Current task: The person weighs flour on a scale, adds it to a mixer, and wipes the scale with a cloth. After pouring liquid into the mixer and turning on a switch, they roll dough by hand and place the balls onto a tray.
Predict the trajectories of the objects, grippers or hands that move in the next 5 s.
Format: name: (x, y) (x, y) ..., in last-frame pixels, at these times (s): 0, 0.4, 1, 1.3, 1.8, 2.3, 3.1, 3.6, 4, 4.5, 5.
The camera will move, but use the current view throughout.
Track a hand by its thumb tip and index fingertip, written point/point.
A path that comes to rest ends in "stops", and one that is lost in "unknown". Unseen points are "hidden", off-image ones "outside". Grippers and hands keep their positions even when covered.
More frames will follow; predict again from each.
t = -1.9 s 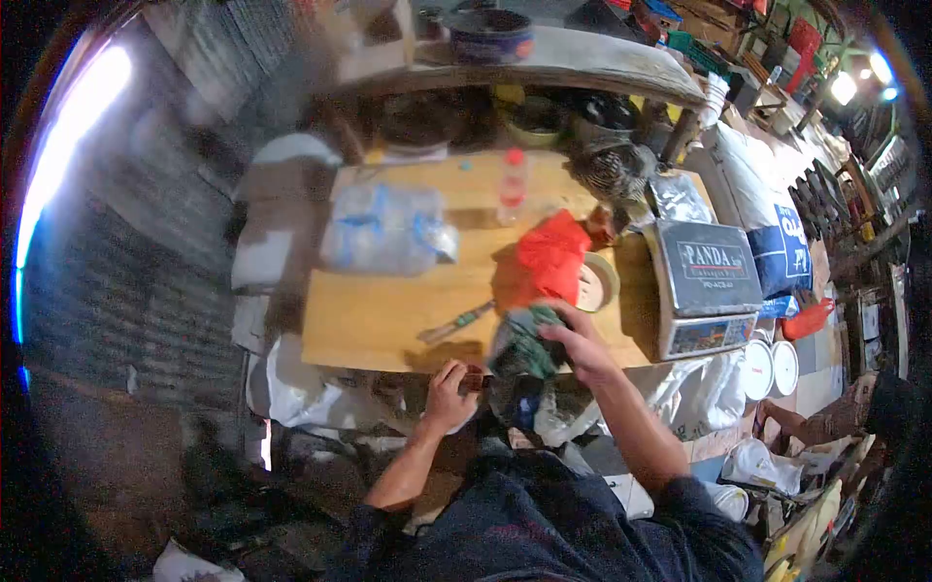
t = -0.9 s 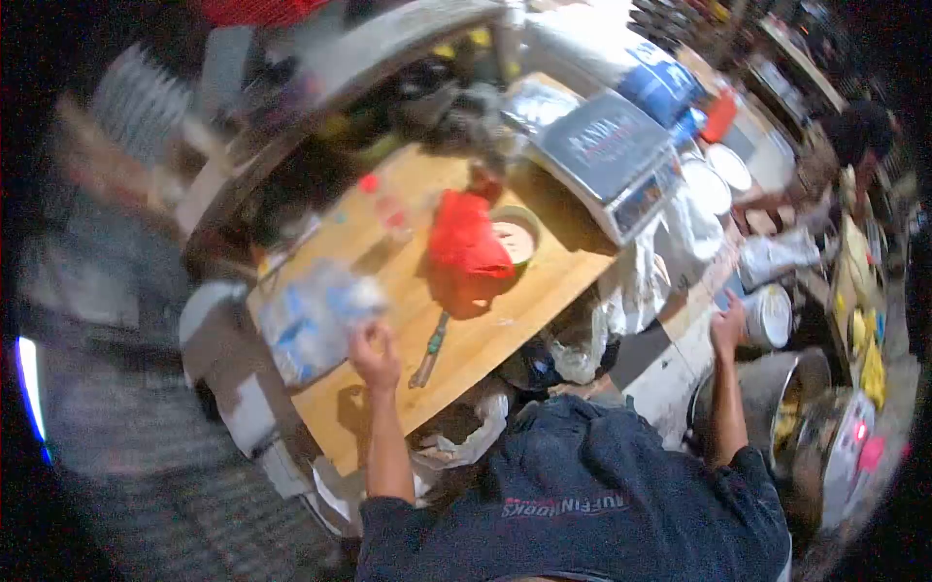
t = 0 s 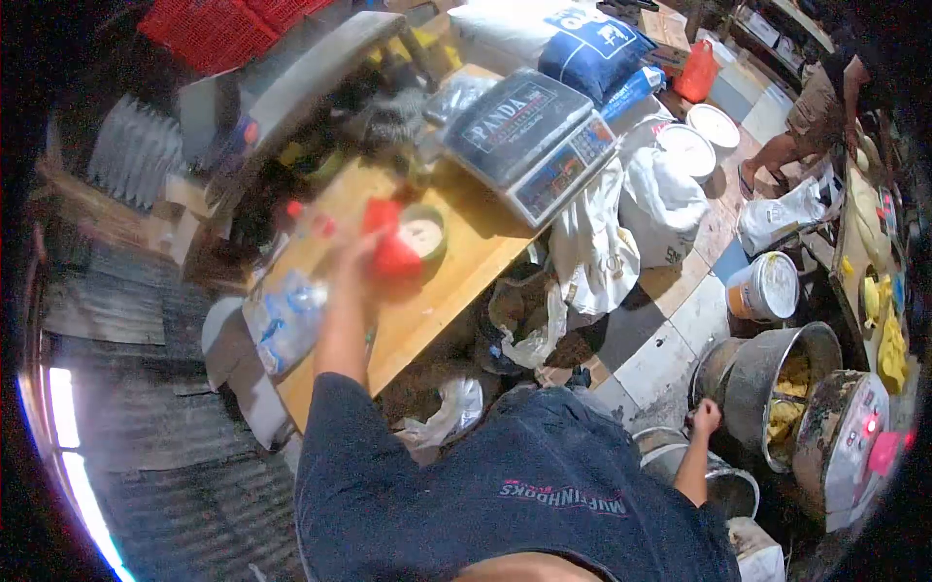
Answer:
red plastic bag: (389, 243) (383, 239) (372, 241) stops
green plastic bowl: (421, 236) (421, 236) (421, 236) (415, 235) (449, 256) (644, 476) (662, 529) (669, 534) (693, 547) (681, 552) (679, 550)
left hand: (374, 227)/(364, 230) (385, 213)/(367, 194) (367, 276)/(363, 262) (401, 249)/(400, 246) (425, 267)/(433, 252) (624, 460)/(652, 443) (588, 427)/(609, 421) (651, 489)/(670, 476) (710, 541)/(722, 526) (697, 548)/(711, 530) (696, 538)/(703, 522)
right hand: (703, 399)/(703, 397) (709, 416)/(709, 412) (638, 488)/(639, 489) (643, 458)/(644, 459) (638, 465)/(644, 460) (642, 507)/(668, 480) (646, 528)/(668, 519) (664, 539)/(684, 537) (677, 568)/(696, 562) (653, 559)/(660, 559) (670, 574)/(683, 568)

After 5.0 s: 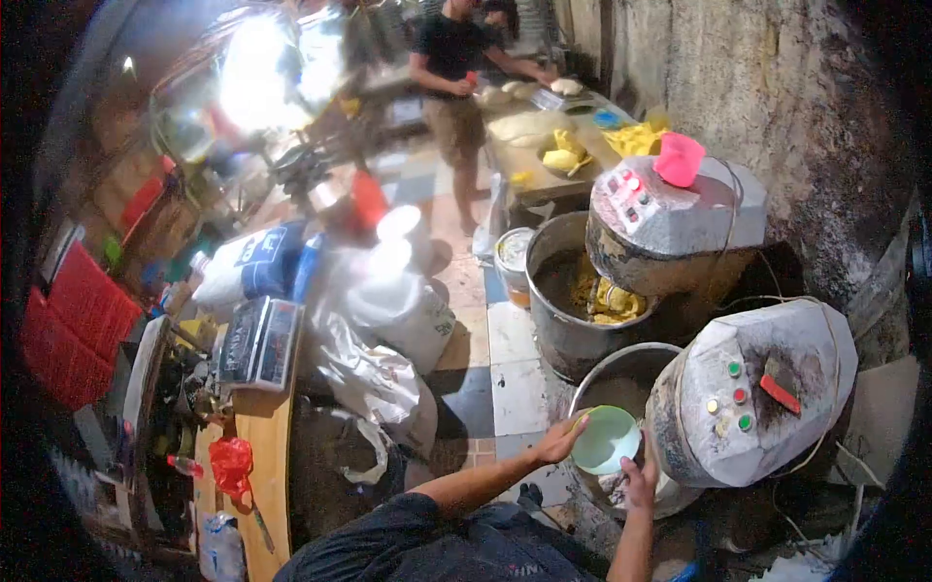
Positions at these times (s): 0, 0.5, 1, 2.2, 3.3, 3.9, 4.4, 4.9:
green plastic bowl: (604, 439) (590, 482) (340, 490) hidden hidden hidden hidden hidden
left hand: (590, 418)/(594, 407) (508, 458)/(510, 444) (334, 493)/(327, 479) (454, 467)/(428, 447) unknown
right hand: (623, 456)/(635, 440) (587, 490)/(597, 463) (333, 497)/(335, 472) unknown

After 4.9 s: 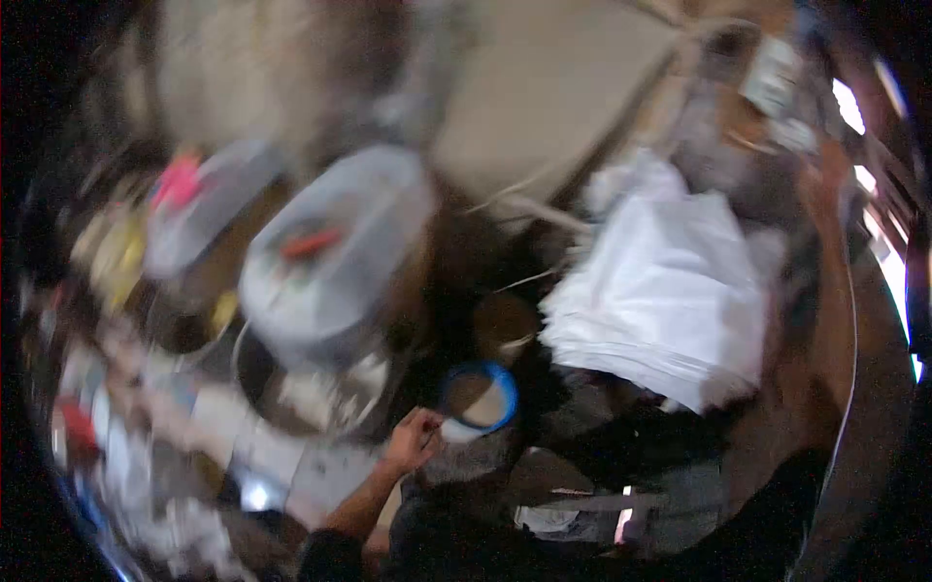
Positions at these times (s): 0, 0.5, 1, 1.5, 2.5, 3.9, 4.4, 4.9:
round gray bucket lid: hidden hidden hidden hidden hidden (405, 471) (482, 394) (473, 406)
left hand: (437, 431)/(434, 419) outside outside outside outside (396, 526)/(376, 510) (390, 568)/(372, 558) outside
right hand: (800, 156)/(808, 133) (460, 470)/(465, 468) outside outside outside (435, 474)/(439, 466) (497, 408)/(499, 408) (491, 449)/(491, 457)

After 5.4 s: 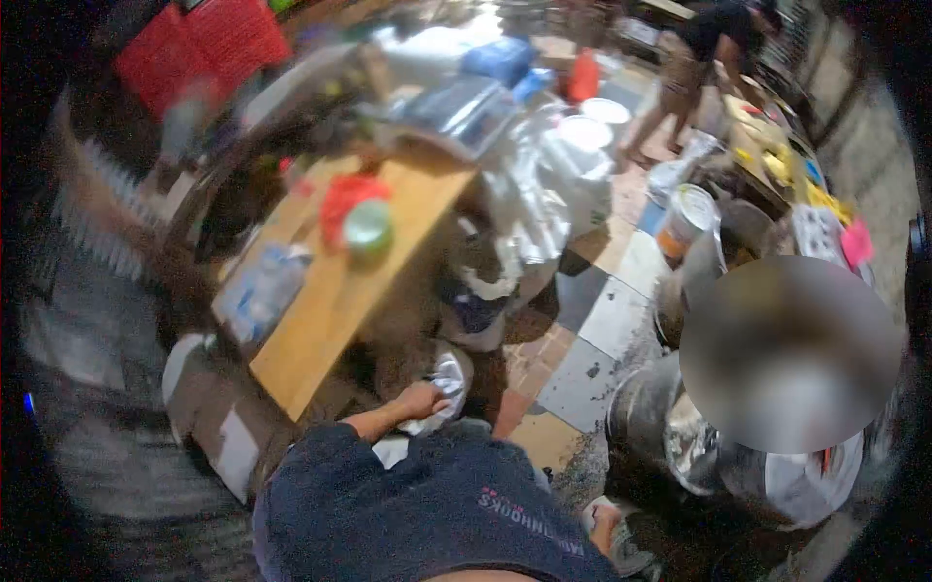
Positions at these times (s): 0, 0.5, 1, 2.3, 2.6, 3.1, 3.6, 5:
green plastic bowl: (367, 228) (370, 213) (381, 172) hidden hidden hidden hidden hidden
left hand: (445, 400)/(437, 395) (377, 221)/(377, 226) (408, 178)/(402, 181) (624, 119)/(620, 117) (622, 131)/(617, 130) (639, 116)/(636, 116) (656, 38)/(670, 48) outside
right hand: (595, 500)/(600, 507) (612, 373)/(611, 382) (658, 355)/(655, 360) (748, 162)/(757, 152) (749, 161)/(756, 155) (754, 162)/(761, 157) (698, 55)/(698, 54) (638, 4)/(635, 5)

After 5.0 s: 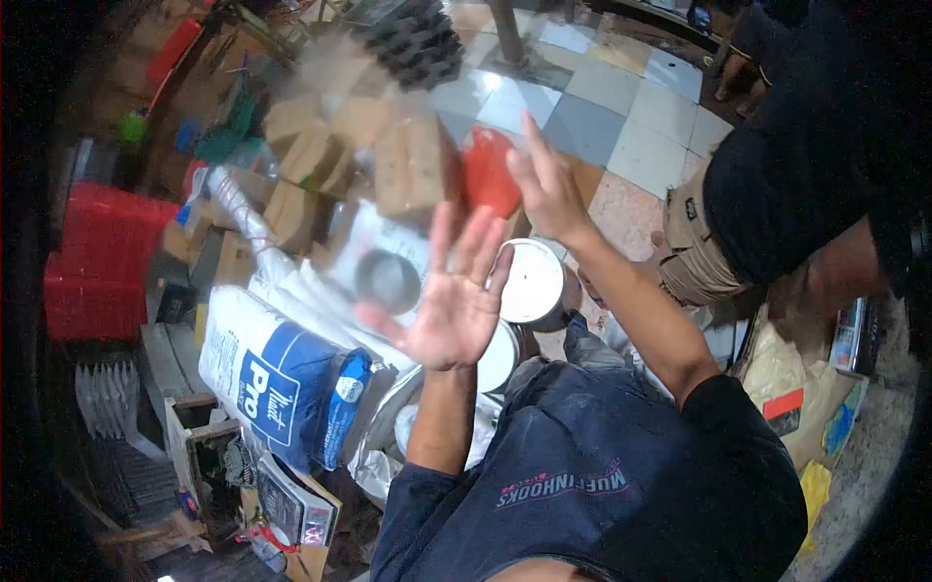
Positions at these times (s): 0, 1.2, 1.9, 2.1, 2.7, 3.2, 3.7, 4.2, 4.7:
left hand: (358, 298)/(453, 201) (367, 146)/(434, 112) (576, 25)/(569, 15) (572, 14)/(565, 9) outside outside outside outside outside/(434, 4)
right hand: (510, 155)/(514, 119) (469, 108)/(464, 103) (574, 21)/(546, 23) (583, 4)/(562, 12) outside outside outside outside outside

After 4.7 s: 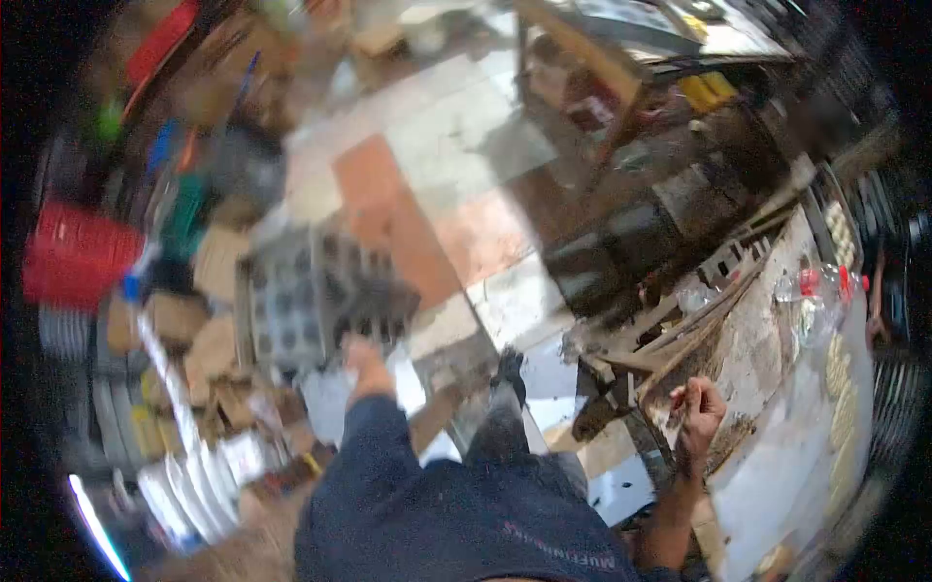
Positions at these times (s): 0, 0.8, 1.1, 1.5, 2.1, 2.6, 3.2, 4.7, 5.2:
square metal baking tray: (288, 301) (301, 257) (426, 219) (654, 314) (691, 387) (745, 411) (761, 403) stops
left hand: (367, 334)/(350, 332) (333, 287)/(333, 288) (435, 367)/(436, 365) (541, 456)/(544, 462) (610, 474)/(609, 472) (694, 501)/(670, 506) (826, 432)/(821, 423) (740, 494)/(745, 486) (741, 496)/(747, 492)
right hand: (690, 376)/(685, 382) (753, 423)/(759, 412) (793, 473)/(794, 464) (744, 512)/(751, 494) (713, 524)/(719, 507) (763, 528)/(759, 524) (777, 514)/(775, 516) (755, 542)/(757, 541) (749, 534)/(753, 530)

